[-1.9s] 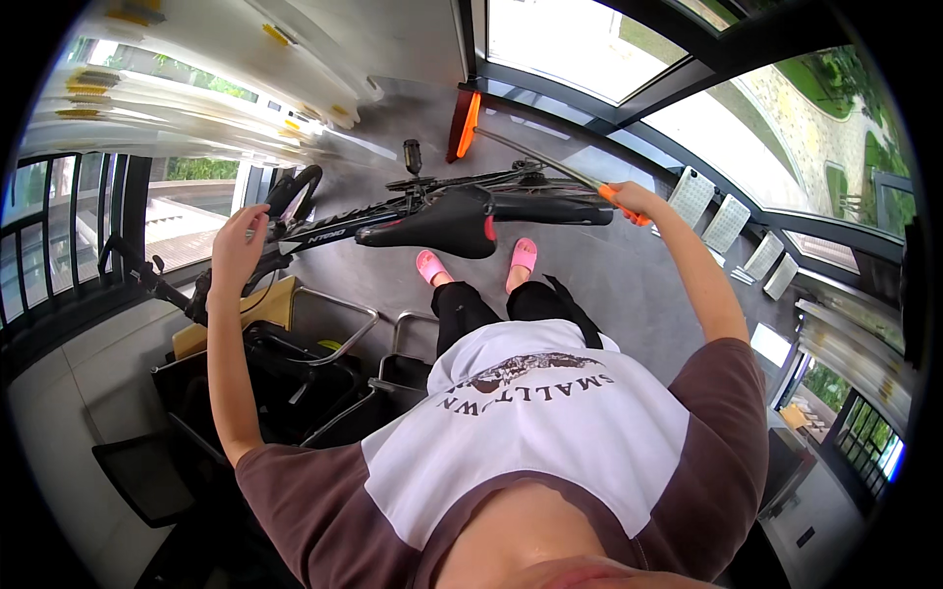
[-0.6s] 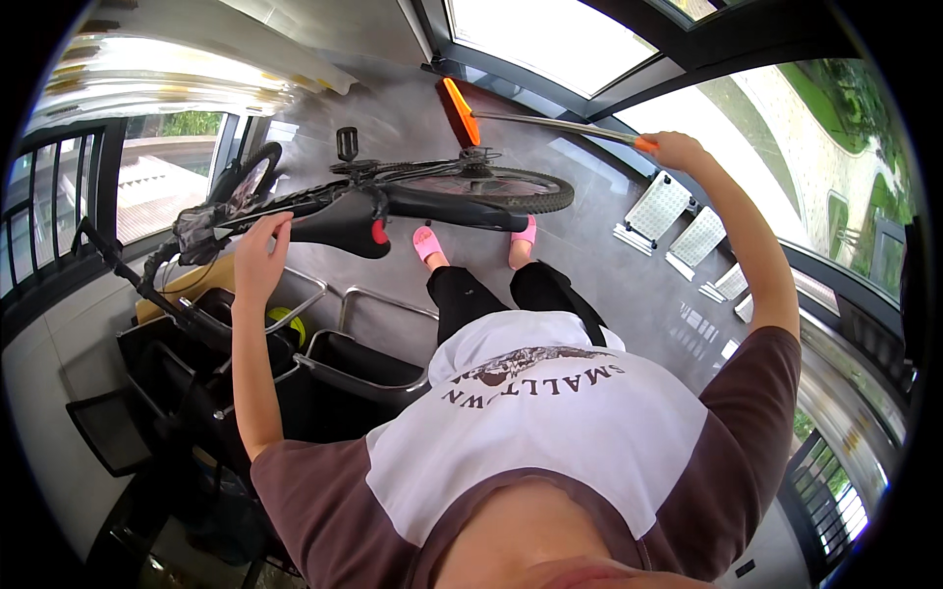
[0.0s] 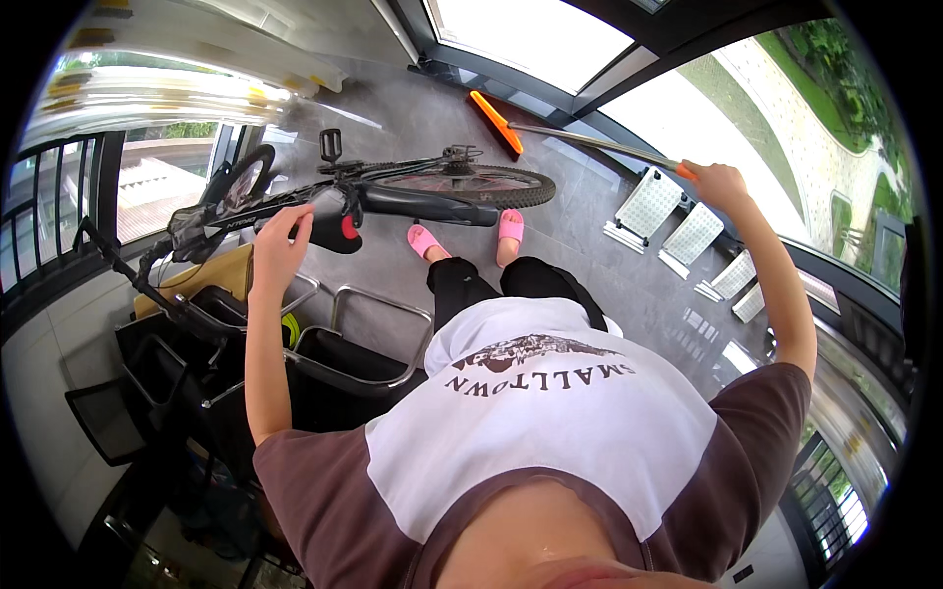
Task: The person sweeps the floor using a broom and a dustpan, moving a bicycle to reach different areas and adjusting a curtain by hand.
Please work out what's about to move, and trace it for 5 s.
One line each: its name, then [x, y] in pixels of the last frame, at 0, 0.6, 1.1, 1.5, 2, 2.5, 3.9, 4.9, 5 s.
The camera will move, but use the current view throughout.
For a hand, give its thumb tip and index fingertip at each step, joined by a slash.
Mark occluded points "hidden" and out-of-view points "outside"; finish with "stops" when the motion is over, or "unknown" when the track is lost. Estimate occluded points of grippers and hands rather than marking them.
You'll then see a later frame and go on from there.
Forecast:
orange broom with metal handle: [586, 140] [483, 116] [495, 124] [523, 145] [434, 127] [421, 142] [555, 190] [591, 262] [586, 266]
left hand: [308, 219]/[310, 209] [294, 256]/[295, 249] [290, 261]/[291, 253] [294, 256]/[296, 248] [325, 223]/[326, 214] [474, 208]/[480, 185] [590, 279]/[596, 278] [581, 349]/[586, 347] [569, 355]/[575, 353]
right hand: [697, 181]/[689, 170] [585, 143]/[572, 135] [589, 141]/[583, 137] [624, 184]/[621, 174] [520, 164]/[521, 153] [480, 205]/[477, 202] [615, 297]/[603, 292] [598, 374]/[594, 361] [586, 381]/[584, 368]

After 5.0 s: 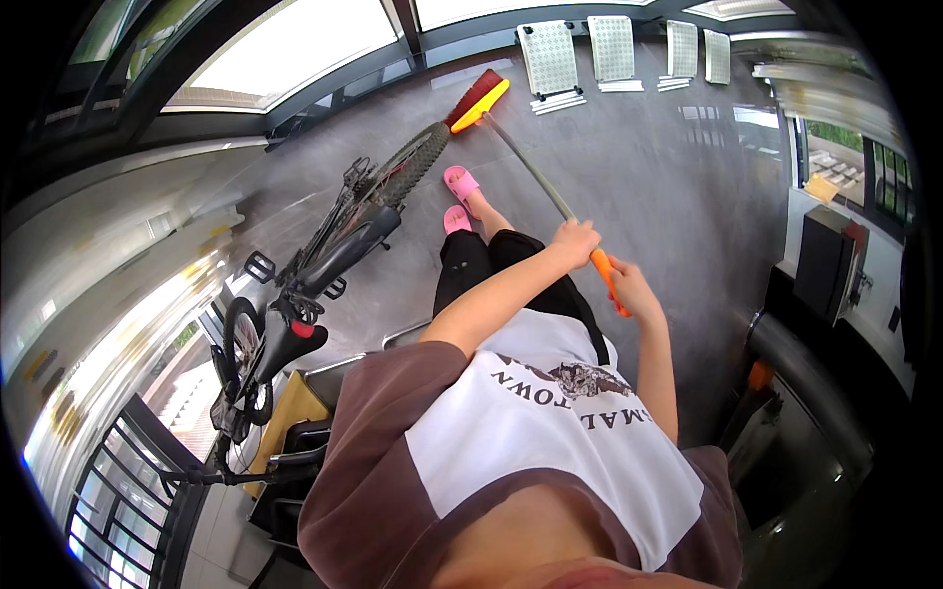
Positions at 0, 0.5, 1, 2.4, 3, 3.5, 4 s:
orange broom with metal handle: [530, 168] [549, 227] [613, 279] [659, 289] [659, 275] [694, 315] [698, 239]
left hand: [588, 254]/[592, 248] [577, 320]/[588, 312] [624, 359]/[634, 349] [648, 342]/[650, 333] [644, 317]/[647, 313] [666, 363]/[680, 355] [483, 240]/[472, 237]
right hand: [615, 272]/[606, 259] [608, 343]/[600, 331] [658, 388]/[657, 376] [679, 379]/[679, 371] [674, 352]/[671, 350] [680, 402]/[684, 395] [693, 324]/[693, 315]

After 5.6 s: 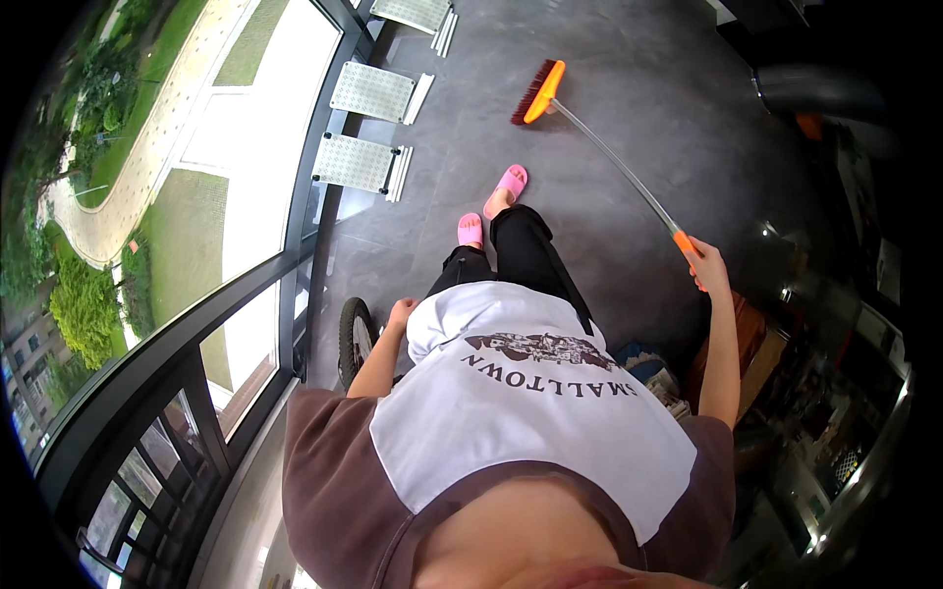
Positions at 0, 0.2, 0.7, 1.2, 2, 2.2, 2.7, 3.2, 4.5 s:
orange broom with metal handle: [614, 159] [587, 134] [551, 135] [522, 109] [523, 111] [520, 114] [512, 122] [632, 157] [708, 173]
left hand: [420, 303]/[418, 308] [420, 301]/[418, 307] [458, 299]/[461, 304] [473, 326]/[475, 330] [471, 329]/[473, 329] [463, 334]/[466, 337] [472, 340]/[474, 340] [452, 328]/[455, 334] unknown
right hand: [690, 251]/[687, 236] [683, 217]/[678, 202] [691, 151]/[676, 131] [651, 94]/[633, 80] [640, 80]/[621, 70] unknown

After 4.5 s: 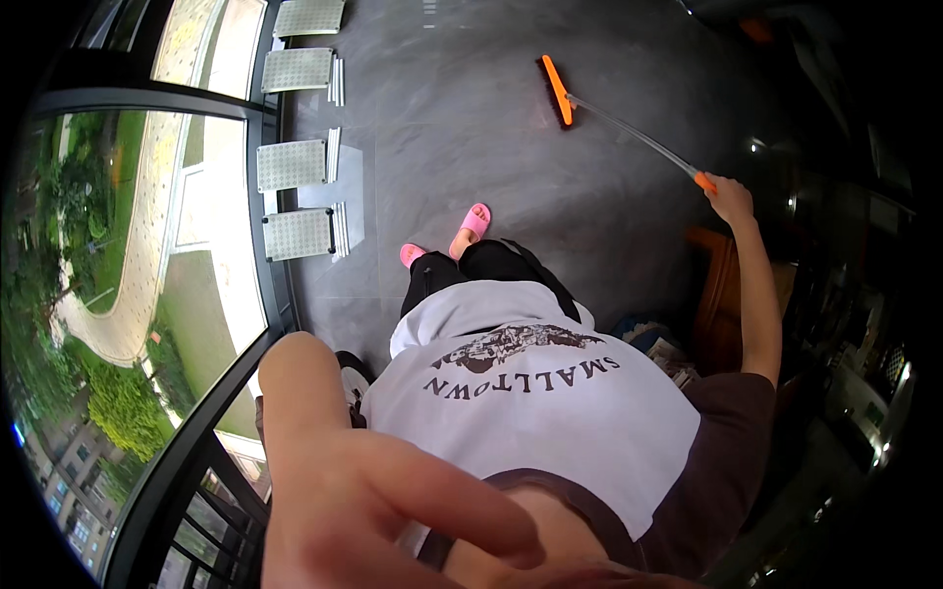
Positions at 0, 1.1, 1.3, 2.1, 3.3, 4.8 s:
orange broom with metal handle: [634, 133] [634, 187] [660, 170] [555, 74] [590, 64] outside
left hand: outside [455, 194]/[454, 200] [420, 250]/[413, 253] [399, 232]/[400, 223] [615, 128]/[618, 126] [567, 56]/[567, 54]
right hand: [712, 193]/[710, 175] [711, 252]/[709, 237] [725, 245]/[724, 231] [650, 155]/[652, 139] [639, 116]/[644, 108] [565, 5]/[577, 6]

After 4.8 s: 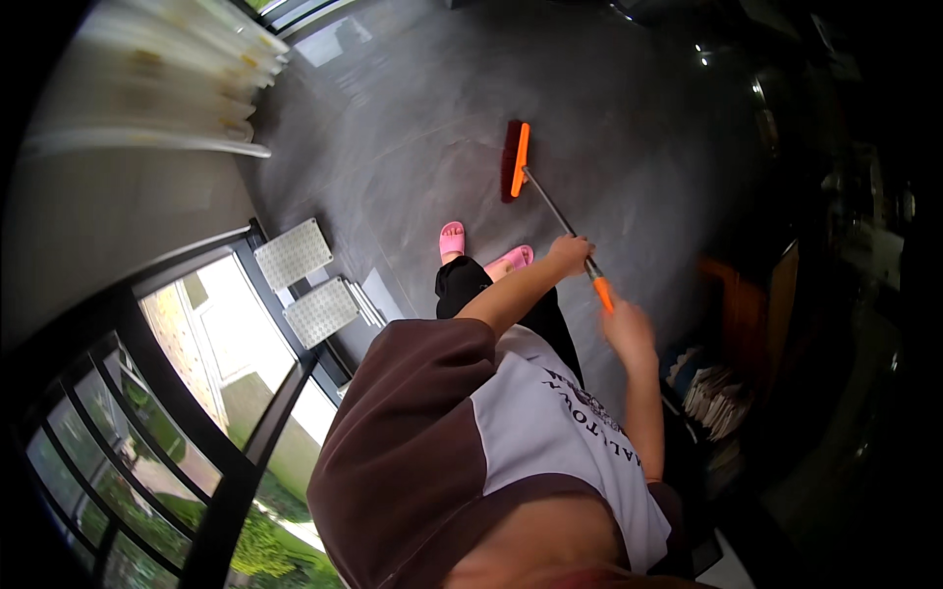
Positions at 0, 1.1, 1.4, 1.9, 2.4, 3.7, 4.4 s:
orange broom with metal handle: [556, 211] [290, 181] [264, 189] [270, 192] [387, 129] [336, 114] [286, 100]
white curtain with yellow and gray leaf pattern: [165, 81] [165, 81] [165, 81] [165, 81] [165, 81] [165, 81] [86, 66]
left hand: [589, 269]/[586, 258] [353, 194]/[349, 185] [326, 195]/[323, 185] [335, 207]/[332, 196] [453, 170]/[458, 156] [200, 165]/[216, 143] outside
right hand: [606, 315]/[611, 287] [370, 190]/[356, 175] [334, 183]/[325, 170] [343, 204]/[336, 187] [470, 164]/[468, 149] [422, 147]/[432, 136] [327, 163]/[342, 154]

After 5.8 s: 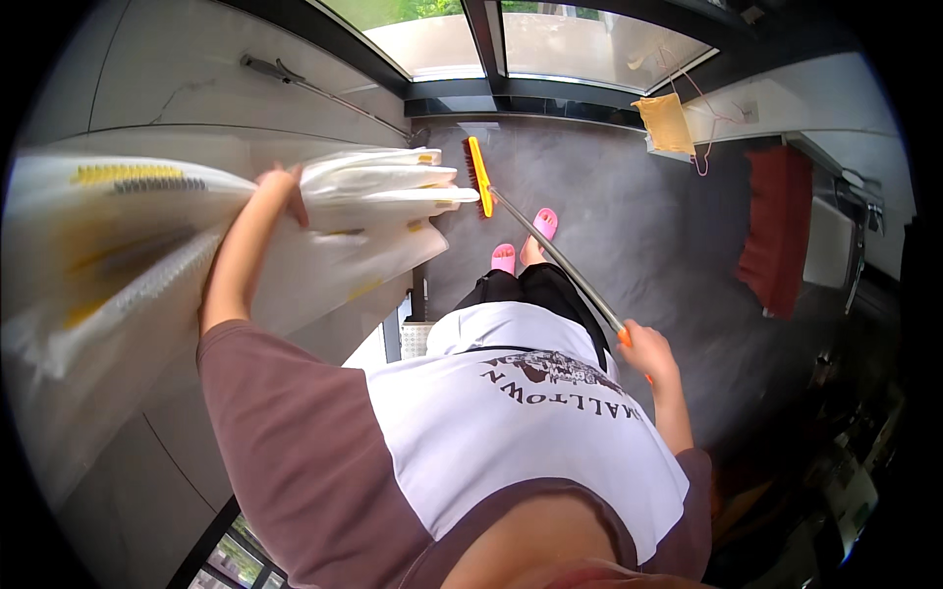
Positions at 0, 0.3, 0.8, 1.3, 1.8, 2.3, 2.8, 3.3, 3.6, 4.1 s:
orange broom with metal handle: [551, 250] [551, 240] [558, 228] [550, 232] [563, 230] [559, 195] [502, 183] [540, 145] [575, 191] [501, 212]
white curtain with yellow and gray leaf pattern: [199, 243] [207, 347] [196, 368] [176, 327] [189, 367] [202, 408] [195, 410] [207, 397] [216, 388] [190, 375]
long-handled dustpan: [332, 97] [332, 97] [332, 97] [309, 175] [335, 237] hidden hidden hidden hidden hidden
left hand: [307, 230]/[295, 186] [312, 240]/[292, 234] [286, 173]/[292, 140] [296, 174]/[288, 169] [337, 260]/[308, 260] [362, 332]/[328, 322] [363, 331]/[332, 318] unknown
right hand: [623, 348]/[631, 334] [637, 323]/[642, 307] [652, 319]/[656, 299] [642, 336]/[648, 318] [662, 314]/[661, 291] [670, 220]/[671, 206] [573, 145]/[576, 138] [639, 150]/[629, 142] [663, 233]/[655, 219] [576, 273]/[572, 258]

